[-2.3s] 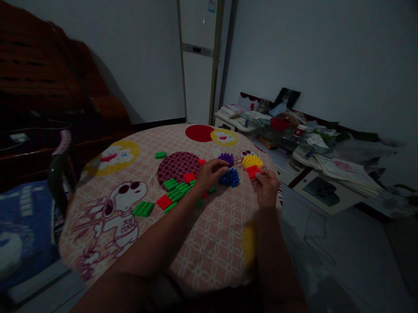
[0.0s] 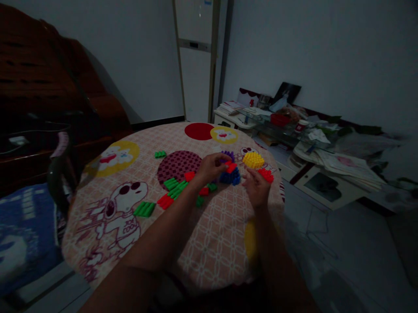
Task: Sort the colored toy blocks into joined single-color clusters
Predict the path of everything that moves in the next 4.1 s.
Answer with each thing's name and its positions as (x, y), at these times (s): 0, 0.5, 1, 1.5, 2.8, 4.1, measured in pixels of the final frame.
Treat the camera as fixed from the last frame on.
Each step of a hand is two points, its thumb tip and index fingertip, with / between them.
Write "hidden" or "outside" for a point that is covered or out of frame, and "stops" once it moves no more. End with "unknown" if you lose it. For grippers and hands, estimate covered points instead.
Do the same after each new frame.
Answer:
red toy block: (231, 167) (238, 179) (261, 175) (260, 174) hidden hidden
red toy block: (190, 176) (190, 176) (190, 176) (190, 176) (190, 176) (268, 179)
left hand: (228, 167)/(229, 163) (238, 175)/(235, 174) (237, 171)/(234, 173) (238, 171)/(234, 174) (192, 169)/(193, 170) (234, 176)/(236, 174)
right hand: (248, 175)/(246, 170) (240, 182)/(238, 176) (266, 168)/(266, 167) (258, 173)/(258, 172) (257, 178)/(254, 178) (274, 180)/(273, 183)

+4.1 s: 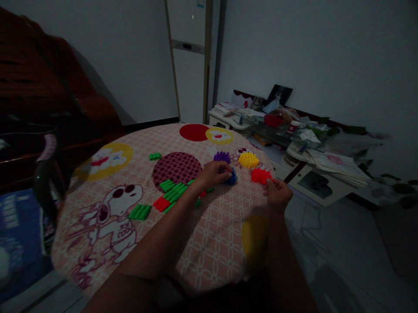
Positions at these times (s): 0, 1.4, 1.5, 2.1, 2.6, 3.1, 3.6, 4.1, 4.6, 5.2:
red toy block: (202, 193) (202, 193) (202, 193) (228, 184) (253, 179) (258, 177) hidden hidden hidden hidden
red toy block: (161, 203) (161, 203) (161, 203) (161, 203) (161, 203) (161, 203) (159, 204) (157, 205) (202, 196) (246, 187)
left hand: (230, 176)/(232, 174) (187, 176)/(190, 176) (197, 189)/(199, 187) (225, 181)/(225, 180) (231, 181)/(232, 179) (227, 176)/(228, 174) (193, 148)/(192, 147) (150, 127)/(149, 130) (153, 127)/(153, 125) (159, 123)/(160, 120)
right hand: (268, 179)/(268, 181) (251, 179)/(248, 183) (238, 183)/(237, 187) (227, 189)/(226, 186) (254, 182)/(256, 179) (263, 181)/(257, 181) (256, 181)/(250, 177) (166, 207)/(163, 209) (153, 209)/(150, 209) (249, 188)/(248, 185)

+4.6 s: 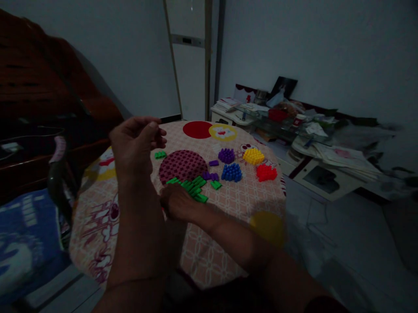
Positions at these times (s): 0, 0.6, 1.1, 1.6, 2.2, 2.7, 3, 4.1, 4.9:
red toy block: (209, 193) (253, 183) (269, 178) hidden hidden hidden hidden hidden hidden
purple toy block: (206, 176) (206, 176) (206, 176) (206, 176) (206, 176) (206, 176) (208, 177) (206, 152) (218, 151)
left hand: (159, 125)/(159, 123) (165, 121)/(167, 118) (173, 122)/(175, 121) (176, 123)/(177, 122) (186, 134)/(188, 136) (204, 182)/(202, 175) (208, 181)/(210, 174) (207, 154)/(209, 150) (215, 149)/(218, 148)
right hand: (162, 206)/(159, 206) (255, 185)/(255, 181) (276, 182)/(275, 179) (277, 181)/(277, 177) (242, 196)/(240, 198) stops

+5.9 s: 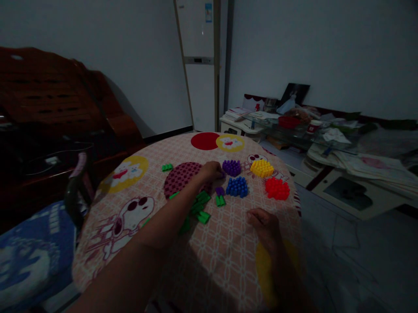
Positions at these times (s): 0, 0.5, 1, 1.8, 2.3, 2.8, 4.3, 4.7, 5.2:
purple toy block: (219, 190) (219, 190) (219, 190) (222, 187) (224, 168) (230, 169) hidden hidden hidden
green toy block: (167, 167) (167, 167) (167, 167) (167, 167) (167, 167) (167, 167) hidden hidden (238, 215)
left hand: (220, 176)/(220, 172) (221, 168)/(220, 168) (220, 169)/(220, 168) (219, 195)/(222, 190) (221, 174)/(224, 173) (225, 173)/(228, 171) (181, 192)/(186, 187) (185, 203)/(196, 197) (232, 213)/(239, 204)

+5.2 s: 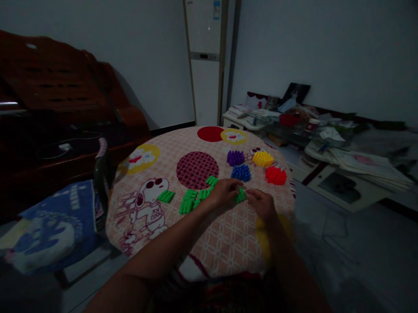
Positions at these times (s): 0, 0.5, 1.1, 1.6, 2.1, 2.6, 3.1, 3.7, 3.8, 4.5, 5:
green toy block: (241, 196) (256, 186) (254, 189) (254, 189) (253, 189) (253, 190) (253, 191) (253, 191) (253, 191) hidden hidden
green toy block: (212, 181) (215, 180) (224, 179) (247, 195) (249, 192) (249, 191) hidden hidden hidden hidden hidden
green toy block: hidden hidden hidden (204, 194) (204, 194) (204, 194) (204, 193) (204, 192) (207, 188) (246, 191) (248, 192)
left hand: (236, 193)/(242, 186) (215, 180)/(219, 174) (224, 181)/(225, 175) (245, 201)/(248, 192) (249, 195)/(250, 189) (249, 199)/(251, 187) (216, 178)/(217, 178) (205, 194)/(205, 191) (209, 187)/(209, 185) (240, 191)/(242, 190) (245, 199)/(248, 191)
right hand: (248, 196)/(245, 193) (256, 191)/(258, 192) (254, 193)/(256, 196) (254, 194)/(255, 195) (257, 194)/(254, 193) (252, 199)/(254, 193) (257, 198)/(256, 192) stops

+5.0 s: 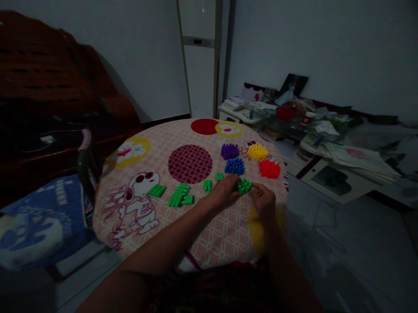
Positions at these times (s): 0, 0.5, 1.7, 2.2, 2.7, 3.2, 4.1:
green toy block: (184, 189) (184, 189) (222, 180) (238, 187) hidden hidden hidden
green toy block: (176, 200) (176, 200) (176, 200) (176, 200) (176, 200) (174, 203) (227, 167)
left hand: (238, 193)/(241, 184) (242, 195)/(243, 181) (218, 181)/(221, 180) (231, 190)/(235, 187) (214, 187)/(219, 181) (176, 204)/(177, 196) (226, 173)/(231, 164)

